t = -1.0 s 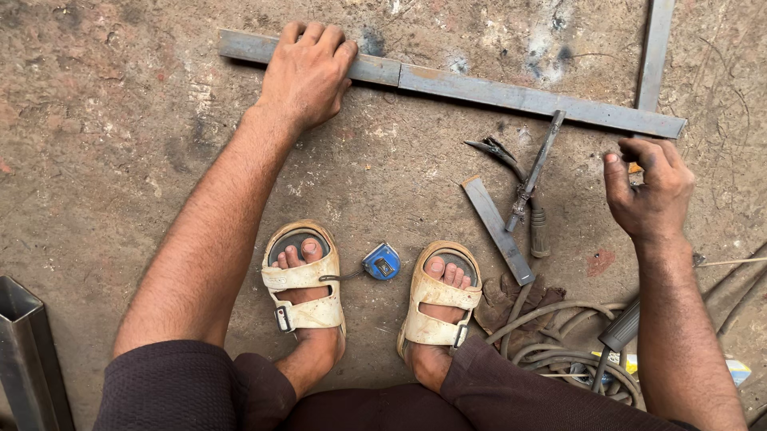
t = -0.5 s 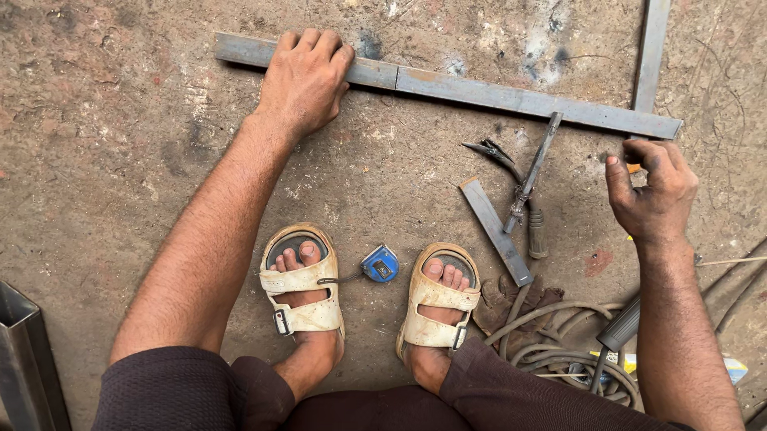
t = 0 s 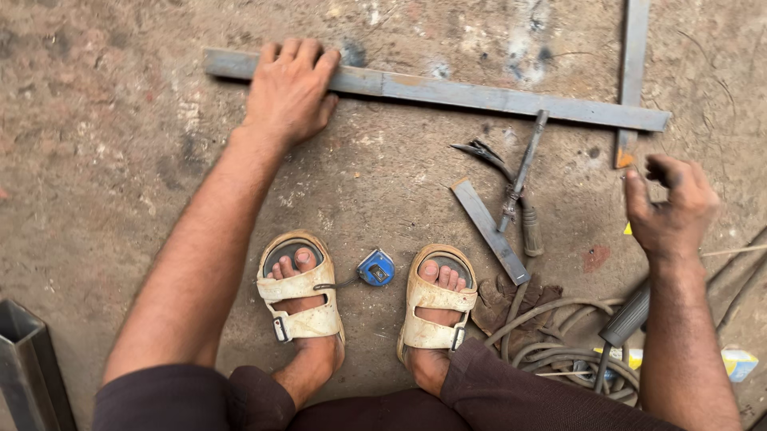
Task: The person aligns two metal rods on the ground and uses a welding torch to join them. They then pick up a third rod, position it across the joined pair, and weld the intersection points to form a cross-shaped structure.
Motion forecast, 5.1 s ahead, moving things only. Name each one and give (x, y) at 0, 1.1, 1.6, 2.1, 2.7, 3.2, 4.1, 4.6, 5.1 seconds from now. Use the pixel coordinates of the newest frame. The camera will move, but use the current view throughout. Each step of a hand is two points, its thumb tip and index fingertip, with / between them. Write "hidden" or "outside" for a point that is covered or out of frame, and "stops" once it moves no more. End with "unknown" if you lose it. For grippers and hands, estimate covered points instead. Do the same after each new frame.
welding electrode holder with rod: (629, 316) (696, 363) outside (566, 311) (533, 296) (542, 294) (538, 289) (481, 286) (478, 281)
left hand: (331, 100)/(329, 52) (366, 352)/(399, 321) (301, 100)/(300, 81) (304, 95)/(304, 63) (308, 99)/(304, 73) (312, 97)/(307, 70) (316, 106)/(312, 76) (310, 99)/(303, 76) (309, 97)/(302, 76)
right hand: (638, 172)/(651, 168) (633, 324)/(683, 333) (760, 276)/outside (574, 311)/(570, 268) (534, 296)/(536, 254) (543, 289)/(543, 252) (538, 284)/(541, 247) (481, 292)/(490, 244) (475, 285)/(482, 241)

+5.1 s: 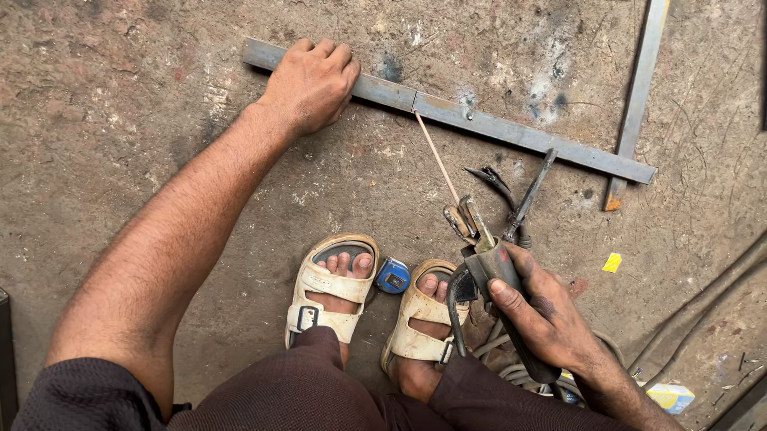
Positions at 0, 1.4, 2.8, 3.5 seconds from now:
left hand: (346, 88)/(342, 67) (336, 88)/(342, 66) (332, 94)/(342, 70) (342, 103)/(348, 74)

